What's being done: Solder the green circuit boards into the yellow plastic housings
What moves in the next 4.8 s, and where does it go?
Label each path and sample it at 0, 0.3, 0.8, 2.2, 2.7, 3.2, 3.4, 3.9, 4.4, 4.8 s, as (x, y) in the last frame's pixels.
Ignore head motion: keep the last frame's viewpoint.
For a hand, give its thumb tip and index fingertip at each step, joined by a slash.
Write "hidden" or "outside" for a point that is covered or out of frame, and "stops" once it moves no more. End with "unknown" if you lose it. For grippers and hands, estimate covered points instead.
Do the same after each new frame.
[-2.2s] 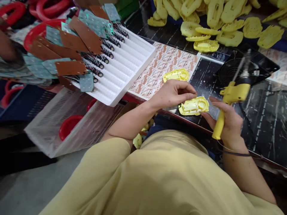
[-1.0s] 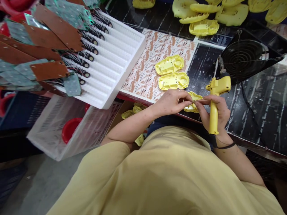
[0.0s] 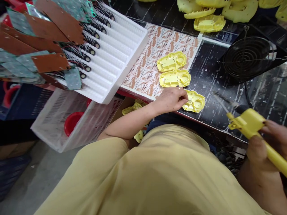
yellow soldering gun: (251, 128) (220, 129) (220, 129) (227, 120) (220, 108) (214, 97) (207, 100) (212, 99) (212, 96) (218, 98)
yellow plastic housing: (193, 102) (193, 102) (193, 102) (193, 102) (193, 102) (194, 103) (188, 100) (193, 96) (193, 94) (195, 101)
green circuit board with speaker: hidden hidden hidden hidden hidden outside outside outside outside (152, 88)
left hand: (184, 99)/(185, 101) (183, 99)/(184, 101) (184, 99)/(185, 102) (183, 98)/(185, 99) (183, 97)/(186, 100) (190, 98)/(190, 98) (159, 59)/(160, 65) outside outside (168, 80)/(169, 82)
right hand: (237, 133)/(258, 123) (216, 134)/(218, 134) (215, 135)/(215, 135) (219, 124)/(227, 127) unknown

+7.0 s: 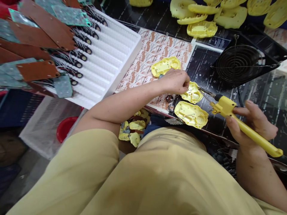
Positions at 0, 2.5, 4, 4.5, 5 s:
yellow soldering gun: (228, 110) hidden (244, 95) (218, 83) (214, 83)
green circuit board with speaker: hidden outside (167, 68) hidden hidden
left hand: (183, 89)/(185, 90) outside (181, 71)/(183, 70) stops

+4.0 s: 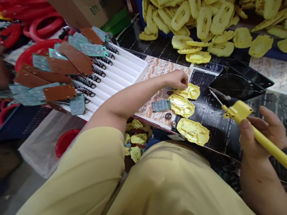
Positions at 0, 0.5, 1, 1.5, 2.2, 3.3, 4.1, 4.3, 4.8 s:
yellow soldering gun: (241, 115) (216, 103) (213, 102) (224, 101) (219, 111) (211, 110) (220, 113) (219, 115) (230, 126)
left hand: (183, 89)/(184, 89) (181, 89)/(183, 89) (181, 89)/(183, 89) (180, 89)/(183, 89) (178, 91)/(181, 91) (184, 92)/(185, 93) (184, 91)/(185, 92) (185, 92)/(186, 92) (172, 96)/(175, 78)
right hand: (235, 121)/(256, 108) (214, 107)/(218, 105) (210, 107)/(213, 105) (218, 107)/(228, 96) (216, 115)/(226, 106) (206, 115)/(212, 114) (214, 119)/(224, 109) (213, 120)/(223, 109) (212, 136)/(212, 128)

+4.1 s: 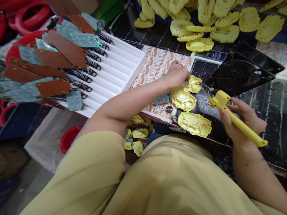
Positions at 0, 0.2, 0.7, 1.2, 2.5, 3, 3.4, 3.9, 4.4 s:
yellow soldering gun: (223, 103) (222, 105) (234, 116) (211, 116) (186, 89) (233, 135) (241, 127) (251, 118) outside
yellow plastic housing: (194, 124) (194, 124) (194, 124) (188, 122) (187, 106) (160, 121) (137, 142) (132, 156) hidden
yellow plastic housing: (183, 100) (183, 100) (183, 100) (183, 100) (196, 94) (163, 107) (135, 133) hidden hidden
yellow plastic housing: (191, 84) (191, 84) (191, 84) (191, 84) (190, 81) (164, 94) (132, 126) hidden hidden
green circuit board with speaker: (162, 99) (162, 99) (162, 99) (162, 99) (169, 97) (149, 102) (129, 132) hidden hidden
green circuit board with speaker: (165, 76) (165, 76) (170, 79) (171, 82) (172, 87) (153, 96) hidden hidden hidden
left hand: (185, 83)/(186, 84) (185, 84)/(187, 84) (172, 88)/(175, 69) (166, 86)/(169, 78) (173, 107)/(174, 93) (148, 110)/(149, 105) (126, 138)/(126, 136) (165, 118)/(170, 118) (228, 35)/(245, 15)
right hand: (216, 111)/(228, 99) (215, 111)/(227, 99) (215, 128)/(215, 119) (192, 133)/(193, 127) (180, 98)/(175, 94) (207, 108)/(218, 90) unknown

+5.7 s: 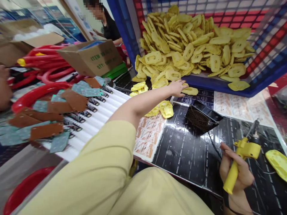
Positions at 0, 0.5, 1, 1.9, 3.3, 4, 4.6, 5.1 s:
yellow soldering gun: (243, 153) (241, 152) (243, 152) (188, 136) (189, 151) (187, 150) (186, 147) (199, 156)
green circuit board with speaker: (100, 81) (100, 81) (100, 81) (100, 81) (98, 82) (98, 94) (145, 142) hidden
yellow plastic housing: (190, 91) (183, 89) (161, 90) (176, 136) (166, 157) (167, 157) (165, 149) (168, 151)
yellow plastic housing: (182, 86) (172, 91) (158, 99) (153, 135) (160, 139) stops
left hand: (183, 96)/(187, 87) (178, 92)/(180, 87) (153, 89)/(157, 88) (149, 138)/(153, 133) (107, 89)/(100, 89) (107, 90)/(104, 89) (161, 134)/(160, 133) (160, 142)/(164, 142)
right hand: (221, 150)/(221, 152) (221, 151)/(221, 151) (224, 150)/(223, 151) (183, 145)/(180, 142) (181, 155)/(175, 152) (174, 166)/(175, 156) (172, 159)/(174, 153) (183, 165)/(186, 164)

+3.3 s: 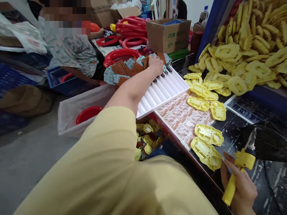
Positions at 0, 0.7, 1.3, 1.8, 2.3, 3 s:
yellow soldering gun: (242, 164) (235, 161) (233, 157) (257, 176) (268, 209) (239, 186)
green circuit board with speaker: (166, 59) (168, 69) (191, 128) hidden hidden (186, 124)
yellow plastic housing: (206, 153) (206, 153) (206, 145) (208, 147) stops
left hand: (169, 67)/(163, 65) (179, 68)/(173, 66) (213, 130)/(207, 128) (202, 136)/(204, 138) (202, 139)/(202, 142) (202, 140)/(201, 141)
right hand: (220, 160)/(226, 154) (208, 165)/(217, 157) (208, 157)/(215, 154) (228, 172)/(230, 173) (254, 206)/(271, 202) (232, 188)/(240, 195)

